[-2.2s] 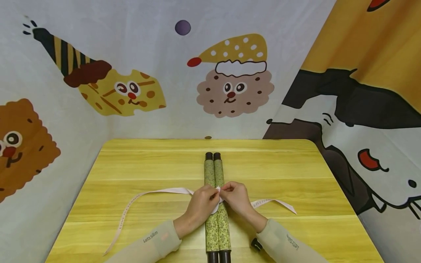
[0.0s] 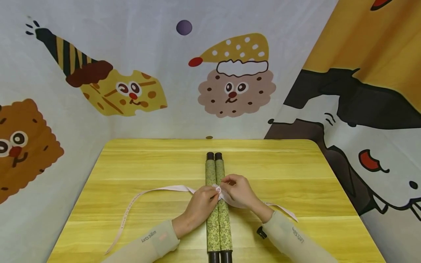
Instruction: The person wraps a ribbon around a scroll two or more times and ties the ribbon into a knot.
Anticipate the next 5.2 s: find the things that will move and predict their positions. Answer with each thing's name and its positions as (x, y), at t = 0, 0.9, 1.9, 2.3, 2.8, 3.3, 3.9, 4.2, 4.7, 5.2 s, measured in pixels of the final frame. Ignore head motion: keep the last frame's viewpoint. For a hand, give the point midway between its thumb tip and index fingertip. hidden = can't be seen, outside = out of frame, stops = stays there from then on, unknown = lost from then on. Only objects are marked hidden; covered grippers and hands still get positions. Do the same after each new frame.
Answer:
left hand: (221, 195) (216, 199) (209, 207) (210, 212) (207, 214) (201, 206) (199, 207) (200, 205) (198, 209) (192, 209)
right hand: (221, 184) (217, 183) (228, 175) (229, 173) (233, 172) (238, 176) (232, 176) (231, 174) (232, 173) (241, 179)

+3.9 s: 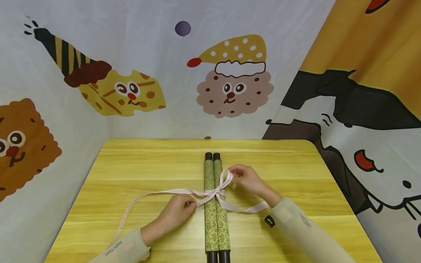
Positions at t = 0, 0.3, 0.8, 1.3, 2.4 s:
right hand: (230, 176) (230, 174) (230, 173) (239, 179) unknown

